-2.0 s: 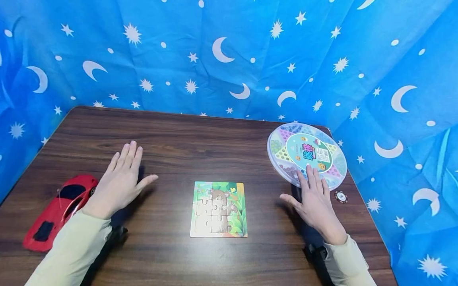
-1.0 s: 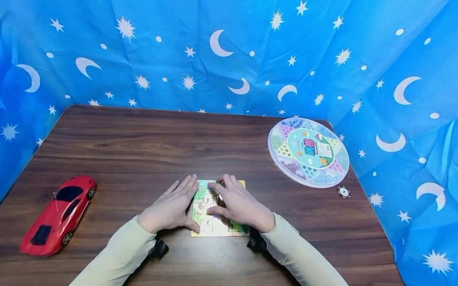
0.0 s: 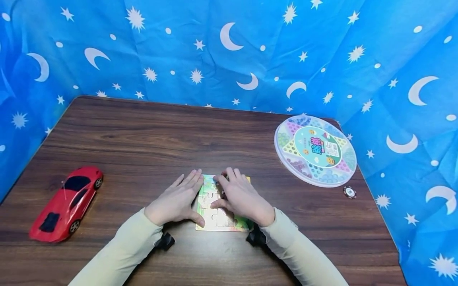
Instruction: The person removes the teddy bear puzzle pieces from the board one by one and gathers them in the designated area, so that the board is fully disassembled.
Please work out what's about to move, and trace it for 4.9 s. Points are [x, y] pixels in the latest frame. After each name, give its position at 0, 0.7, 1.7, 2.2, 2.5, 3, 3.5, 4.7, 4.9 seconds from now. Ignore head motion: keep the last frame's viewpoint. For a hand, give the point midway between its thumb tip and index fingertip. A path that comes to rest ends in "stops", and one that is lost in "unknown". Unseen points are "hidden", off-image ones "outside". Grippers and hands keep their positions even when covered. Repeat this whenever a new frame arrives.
green and blue corner puzzle piece: [208, 184] [208, 184] [208, 189] [249, 180] [269, 187] [265, 190] stops
right hand: [215, 191] [216, 192] [216, 185] [254, 177] [273, 183] [270, 186] [268, 184] [261, 179] [254, 181]

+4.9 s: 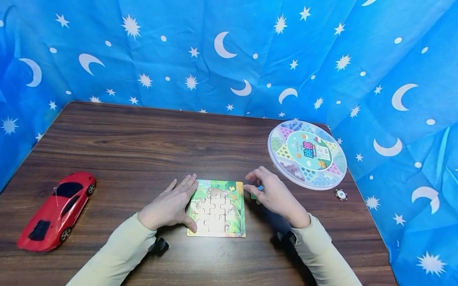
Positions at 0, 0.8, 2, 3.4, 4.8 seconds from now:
brown and green bear-head puzzle piece: [219, 189] [219, 189] [217, 189] [214, 193] [275, 191]
right hand: [248, 184] [222, 196] [221, 194] [222, 198] [282, 186]

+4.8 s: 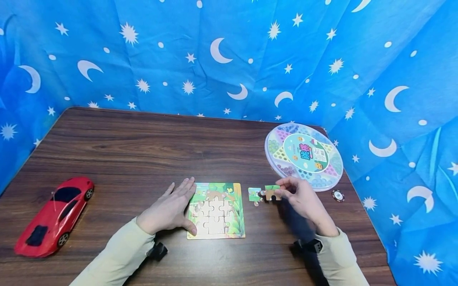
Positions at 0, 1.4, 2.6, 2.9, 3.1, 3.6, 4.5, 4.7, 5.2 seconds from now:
right hand: [279, 188] [274, 191] [271, 190] [271, 190] [270, 189] [264, 189] [232, 198] stops

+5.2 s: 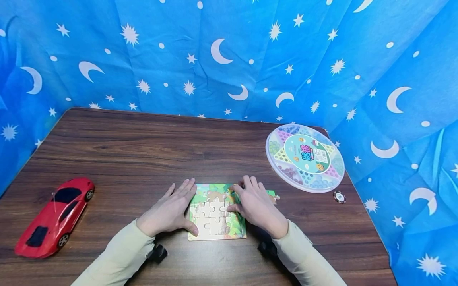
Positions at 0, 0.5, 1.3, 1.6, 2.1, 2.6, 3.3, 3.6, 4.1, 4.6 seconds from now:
green and yellow corner puzzle piece: [231, 192] [231, 192] [231, 193] [231, 193] [279, 185] [288, 197] [286, 197] [286, 198] hidden hidden
right hand: [231, 199] [231, 199] [232, 198] [233, 195] [279, 184] [294, 192] [293, 195] [292, 195] [279, 189] [256, 189]

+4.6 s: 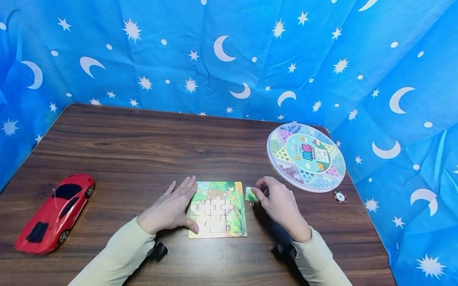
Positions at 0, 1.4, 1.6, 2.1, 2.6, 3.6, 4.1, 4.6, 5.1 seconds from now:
right hand: [258, 188] [209, 208] [208, 210] [208, 211] [209, 211] [208, 210] stops

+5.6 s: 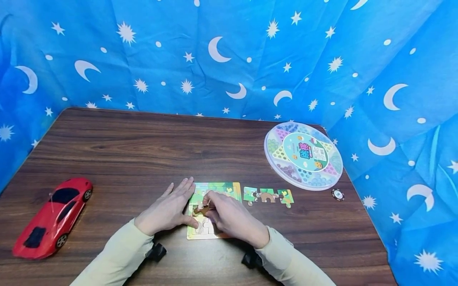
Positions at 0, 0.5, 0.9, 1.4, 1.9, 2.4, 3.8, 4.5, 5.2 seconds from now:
brown and green bear-arm puzzle piece: [201, 210] [214, 197] [250, 200] [252, 211] [252, 211] [251, 212] hidden hidden hidden
right hand: [208, 208] [222, 198] [256, 197] [260, 211] [259, 210] [258, 210] [225, 210] [220, 221] [222, 218]

